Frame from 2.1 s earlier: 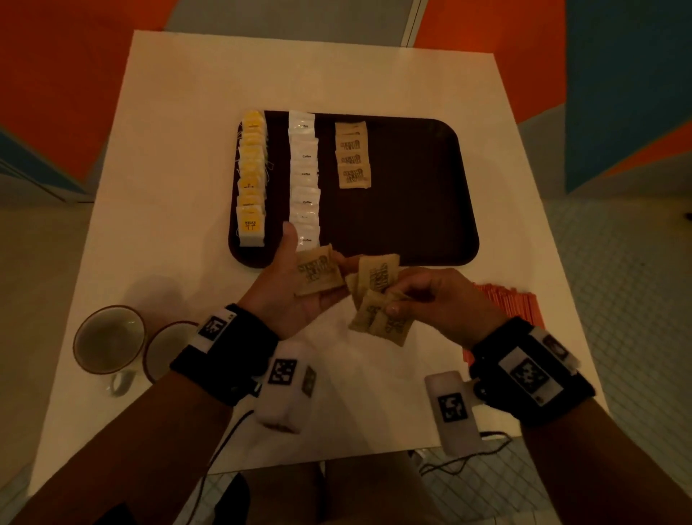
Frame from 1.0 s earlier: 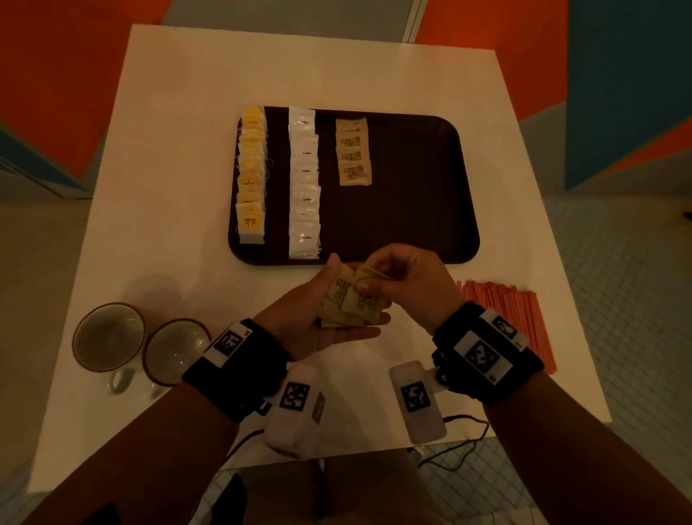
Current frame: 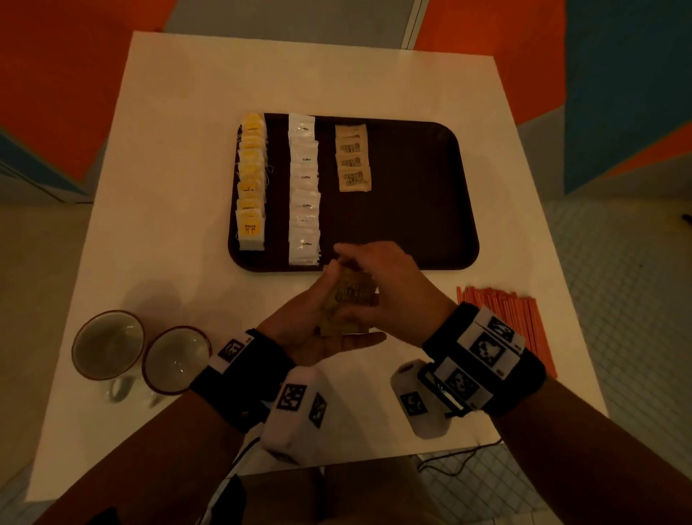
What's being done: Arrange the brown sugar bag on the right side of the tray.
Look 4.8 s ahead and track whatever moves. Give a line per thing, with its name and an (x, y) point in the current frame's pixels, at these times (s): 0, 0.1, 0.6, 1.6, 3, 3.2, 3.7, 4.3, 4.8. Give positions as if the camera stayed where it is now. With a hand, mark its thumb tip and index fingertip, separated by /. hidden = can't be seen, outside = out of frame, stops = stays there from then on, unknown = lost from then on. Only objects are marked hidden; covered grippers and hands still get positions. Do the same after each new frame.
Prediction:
bunch of brown sugar packets: (348, 300) (342, 305) (343, 301) (344, 307) (320, 309) (336, 315) (319, 286) (368, 199) (359, 189)
left hand: (337, 260)/(379, 281) (331, 257)/(381, 283) (330, 258)/(372, 281) (346, 268)/(374, 284) (299, 263)/(344, 277) (321, 262)/(364, 274) (336, 269)/(351, 270) (361, 203)/(353, 197) (346, 185)/(344, 182)
right hand: (333, 312)/(333, 244) (327, 336)/(324, 267) (336, 325)/(330, 270) (367, 290)/(356, 296) (335, 331)/(327, 318) (316, 350)/(319, 269) (327, 290)/(336, 235) (378, 194)/(369, 187) (364, 183)/(373, 179)

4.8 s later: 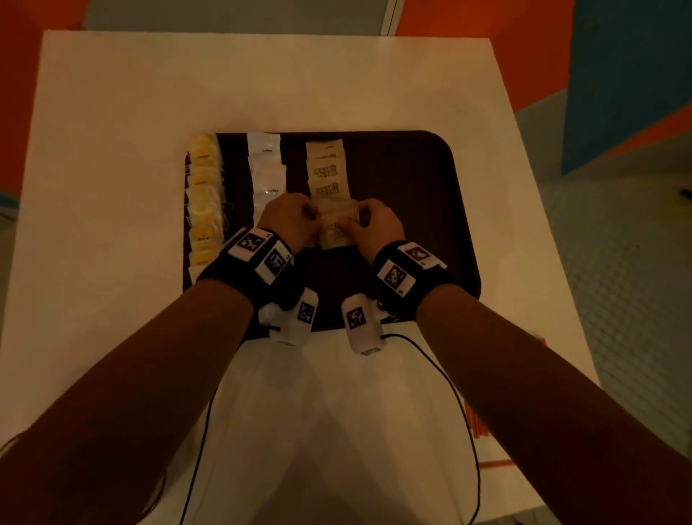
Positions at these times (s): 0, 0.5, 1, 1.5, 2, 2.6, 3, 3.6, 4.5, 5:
bunch of brown sugar packets: (337, 223) (338, 238) (338, 251) (337, 254) (338, 257) (336, 265) stops
left hand: (322, 221)/(319, 216) (320, 253)/(321, 230) (316, 255)/(325, 235) (313, 252)/(320, 232) (320, 240)/(325, 218) (317, 263)/(322, 240) (317, 252)/(319, 229) (315, 259)/(303, 225) (309, 281)/(302, 244) (321, 289)/(316, 256)
right hand: (343, 217)/(354, 208) (359, 252)/(362, 252) (356, 259)/(353, 240) (357, 261)/(347, 237) (350, 253)/(345, 226) (354, 267)/(347, 255) (355, 252)/(354, 239) (357, 256)/(354, 245) (356, 268)/(359, 259) (341, 303)/(349, 271)

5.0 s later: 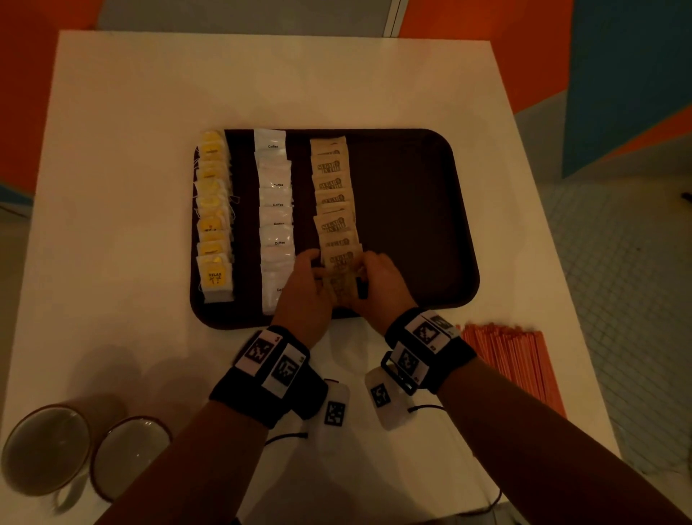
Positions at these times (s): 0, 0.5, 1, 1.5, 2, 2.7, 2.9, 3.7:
left hand: (324, 279)/(320, 248) (324, 273)/(325, 244) (316, 275)/(323, 258) (310, 277)/(312, 256) (327, 273)/(333, 255) (319, 267)/(320, 237) (318, 252)/(319, 220) (332, 256)/(330, 222)
right hand: (343, 294)/(352, 264) (348, 285)/(349, 268) (351, 271)/(350, 263) (365, 267)/(365, 267) (362, 281)/(366, 264) (362, 259)/(357, 233) (370, 252)/(364, 229) (369, 256)/(366, 231)

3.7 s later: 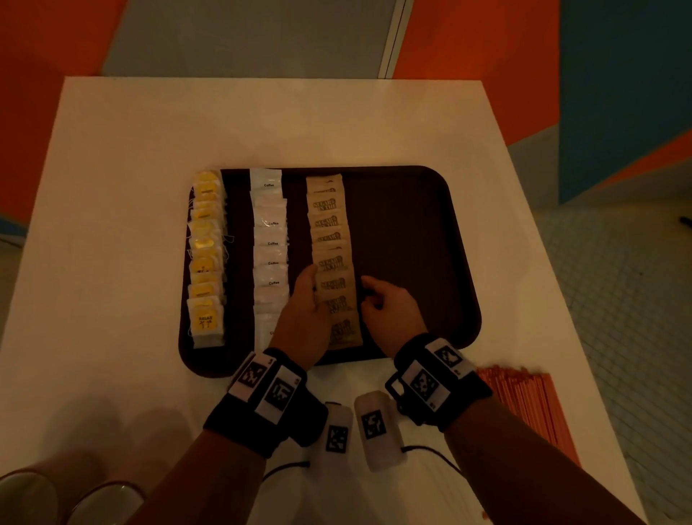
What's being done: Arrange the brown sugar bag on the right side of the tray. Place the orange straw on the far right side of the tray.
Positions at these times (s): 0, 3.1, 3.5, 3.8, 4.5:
bunch of brown sugar packets: (337, 296) (327, 283) stops

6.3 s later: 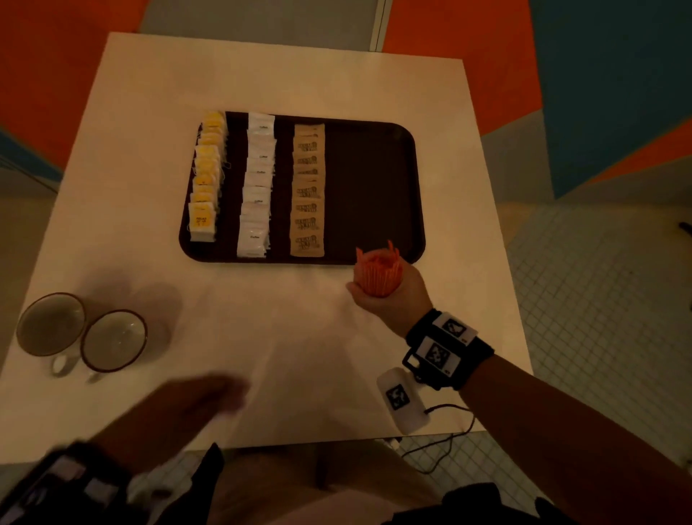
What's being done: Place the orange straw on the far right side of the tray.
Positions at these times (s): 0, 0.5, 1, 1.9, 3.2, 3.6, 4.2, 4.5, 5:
bundle of orange straws: hidden hidden hidden (375, 200) (371, 187) (371, 190) (367, 191) (366, 189) (367, 105)

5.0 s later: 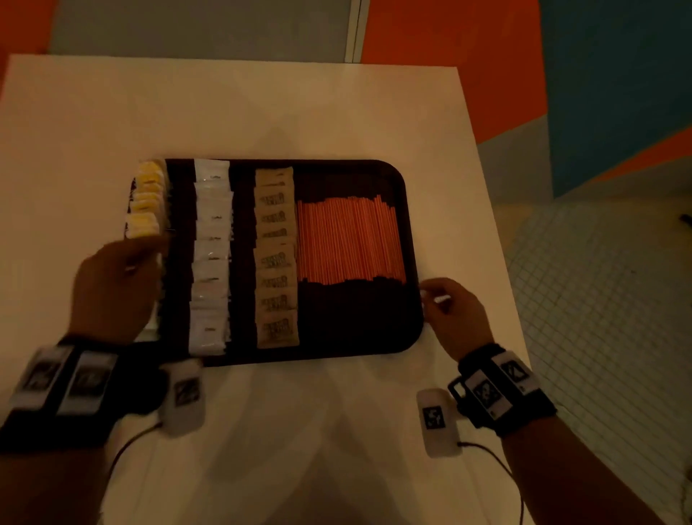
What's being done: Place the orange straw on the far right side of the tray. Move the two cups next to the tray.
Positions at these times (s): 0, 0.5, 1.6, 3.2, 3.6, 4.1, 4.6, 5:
dark brown tray: (270, 259) (275, 260) (278, 152) stops
white cup with dark red rim: (4, 519) (4, 519) (4, 519) (4, 519) (4, 519) (12, 503) (62, 424) (57, 324)
left hand: (158, 249)/(169, 232) (118, 331)/(118, 319) (150, 204)/(142, 202) outside outside outside outside outside
right hand: (427, 296)/(417, 288) (418, 315)/(417, 330) (405, 202)/(411, 212) (245, 479)/(240, 491) outside outside (43, 492)/(57, 467) (85, 370)/(74, 379)

